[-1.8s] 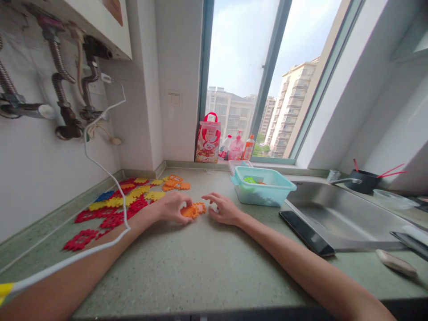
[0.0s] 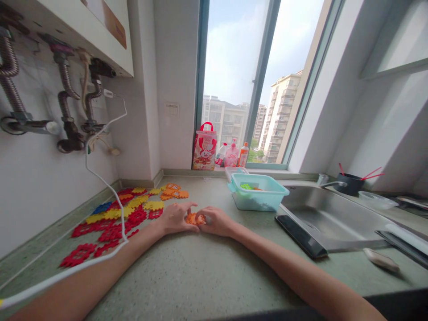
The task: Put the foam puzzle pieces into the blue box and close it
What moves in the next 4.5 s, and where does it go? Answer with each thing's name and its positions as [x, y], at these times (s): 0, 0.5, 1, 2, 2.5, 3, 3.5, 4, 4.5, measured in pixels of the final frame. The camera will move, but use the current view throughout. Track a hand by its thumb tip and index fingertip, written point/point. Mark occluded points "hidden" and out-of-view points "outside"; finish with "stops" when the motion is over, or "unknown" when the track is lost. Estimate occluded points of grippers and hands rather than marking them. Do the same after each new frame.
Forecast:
orange puzzle piece: [199, 219] [202, 220] [219, 203] [269, 187] hidden hidden hidden hidden hidden
orange puzzle piece: [192, 218] [196, 219] [216, 201] [266, 187] hidden hidden hidden hidden hidden
left hand: [198, 232]/[198, 206] [195, 230]/[199, 206] [197, 230]/[199, 206] [197, 227]/[197, 219] [194, 217]/[192, 202] [190, 205]/[182, 190] [194, 194]/[184, 188] [203, 210]/[199, 199] [206, 249]/[218, 227]
right hand: [199, 228]/[197, 222] [200, 229]/[199, 222] [221, 206]/[217, 201] [265, 187]/[269, 187] [266, 188]/[269, 193] [234, 191]/[232, 192] [217, 213]/[215, 215] [215, 215]/[211, 214] [218, 214]/[209, 211]

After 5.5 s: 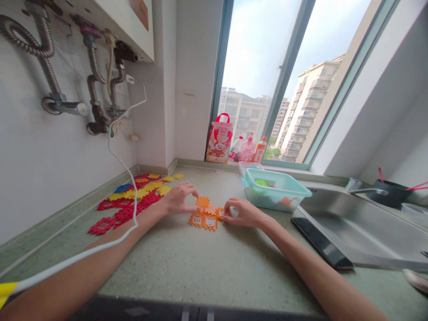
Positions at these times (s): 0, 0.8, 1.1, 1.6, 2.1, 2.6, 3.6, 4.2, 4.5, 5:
orange window puzzle piece: [221, 213] [226, 209] [249, 177] [274, 185] hidden hidden hidden hidden hidden hidden
orange puzzle piece: [203, 202] [210, 208] [211, 207] [211, 207] [211, 207] [215, 206] hidden hidden hidden hidden
pair of orange window puzzle pieces: [203, 221] [203, 221] [203, 221] [203, 221] [203, 221] [203, 221] [203, 221] [209, 215] [209, 208] [209, 208]
left hand: [199, 209]/[197, 200] [208, 214]/[206, 204] [209, 214]/[206, 206] [209, 213]/[205, 207] [209, 212]/[207, 203] [211, 217]/[212, 202] [205, 203]/[203, 204] [196, 202]/[199, 204] [197, 207]/[197, 204] [201, 210]/[202, 203]
right hand: [224, 219]/[226, 215] [230, 214]/[227, 208] [250, 183]/[250, 177] [273, 183]/[278, 191] [230, 203]/[227, 195] [219, 214]/[217, 207] [268, 178]/[265, 177] [220, 218]/[219, 215] [219, 213]/[217, 208] [217, 213]/[216, 208]

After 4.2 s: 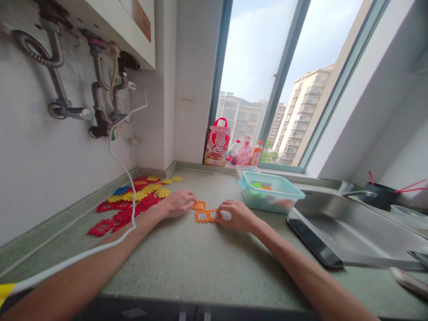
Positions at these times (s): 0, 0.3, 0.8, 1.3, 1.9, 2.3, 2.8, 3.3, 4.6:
pair of orange window puzzle pieces: [207, 217] [206, 210] [207, 210] [203, 219] [227, 190] [278, 182] hidden hidden hidden
solid orange puzzle piece: [199, 206] [198, 204] [200, 205] [201, 206] [200, 206] [201, 206] [201, 207] [213, 211] hidden
left hand: [194, 204]/[197, 206] [195, 209]/[196, 206] [199, 212]/[200, 205] [199, 215]/[201, 205] [200, 212]/[198, 207] [200, 209]/[198, 207] [201, 211]/[198, 207] [206, 222]/[210, 205] [205, 218]/[203, 205]
right hand: [218, 219]/[217, 216] [216, 215]/[215, 210] [214, 215]/[213, 209] [206, 227]/[207, 220] [232, 197]/[229, 192] [276, 183]/[280, 184] [260, 183]/[258, 178] [217, 216]/[215, 210] [225, 206]/[221, 203]

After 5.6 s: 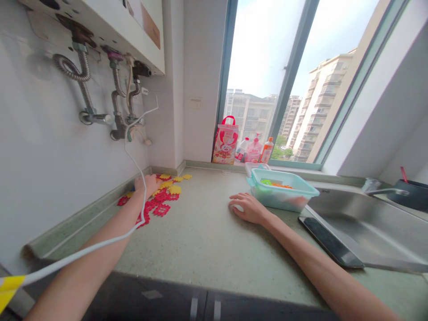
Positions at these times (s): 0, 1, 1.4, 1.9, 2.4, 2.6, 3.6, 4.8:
red window puzzle piece: hidden hidden hidden [172, 210] [217, 208] [221, 203] [207, 201] [207, 201]
left hand: [162, 180]/[157, 180] [220, 192]/[220, 189] [147, 209]/[156, 200] [175, 216]/[181, 204] [221, 214]/[223, 204] [218, 189]/[221, 195] unknown
right hand: [234, 208]/[229, 208] [235, 207]/[230, 207] [234, 208]/[230, 208] [234, 207]/[230, 208] [220, 217]/[219, 195] [218, 222]/[219, 191] [218, 198]/[215, 194] [218, 198]/[214, 196]

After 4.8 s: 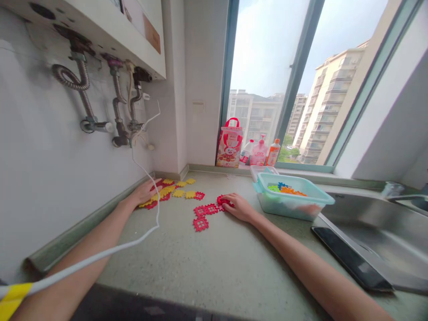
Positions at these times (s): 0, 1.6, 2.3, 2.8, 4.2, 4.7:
red window puzzle piece: [224, 202] [224, 202] [224, 202] [222, 206] [234, 211] [233, 211]
pile of red and yellow puzzle pieces: [164, 191] [183, 198] [183, 198] [184, 198] stops
right hand: [223, 205]/[219, 204] [222, 205]/[219, 201] [222, 206]/[219, 201] [221, 207]/[219, 202] [238, 215]/[234, 207] [237, 217]/[232, 208]

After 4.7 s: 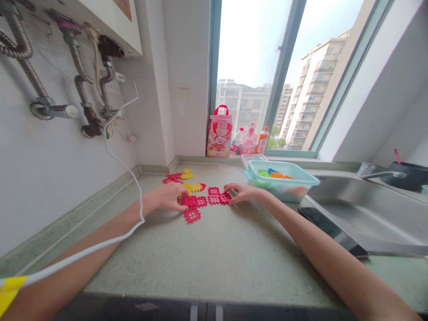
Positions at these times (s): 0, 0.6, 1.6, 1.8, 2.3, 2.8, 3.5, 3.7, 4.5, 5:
red window puzzle piece: [225, 198] [233, 197] [274, 174] hidden hidden hidden hidden hidden hidden hidden
red window puzzle piece: [192, 215] [192, 215] [192, 215] [192, 215] [207, 218] [258, 166] [277, 174] hidden hidden hidden
red window puzzle piece: [214, 199] [214, 199] [214, 199] [214, 199] [214, 199] [214, 199] [214, 199] [213, 204] [213, 206] [223, 206]
red window puzzle piece: [213, 191] [213, 191] [213, 191] [213, 191] [213, 191] [213, 191] [213, 191] [213, 191] [222, 204] [225, 198]
red lattice puzzle piece: [189, 201] [188, 200] [188, 200] [190, 197] [199, 212] [193, 212] [193, 212] [193, 212] [193, 207] [208, 207]
left hand: [186, 207]/[186, 202] [183, 207]/[183, 201] [184, 207]/[183, 201] [189, 205]/[187, 197] [203, 220]/[205, 209] [200, 223]/[210, 200] [201, 219]/[212, 205] [201, 219]/[210, 210] [202, 215]/[196, 210] [200, 212]/[210, 214]
right hand: [229, 204]/[224, 196] [235, 205]/[232, 195] [274, 172]/[283, 168] [261, 173]/[261, 165] [212, 218]/[204, 212] [262, 171]/[259, 167] [272, 169]/[269, 162] [236, 191]/[230, 185] [224, 210]/[226, 206] [223, 204]/[224, 198]

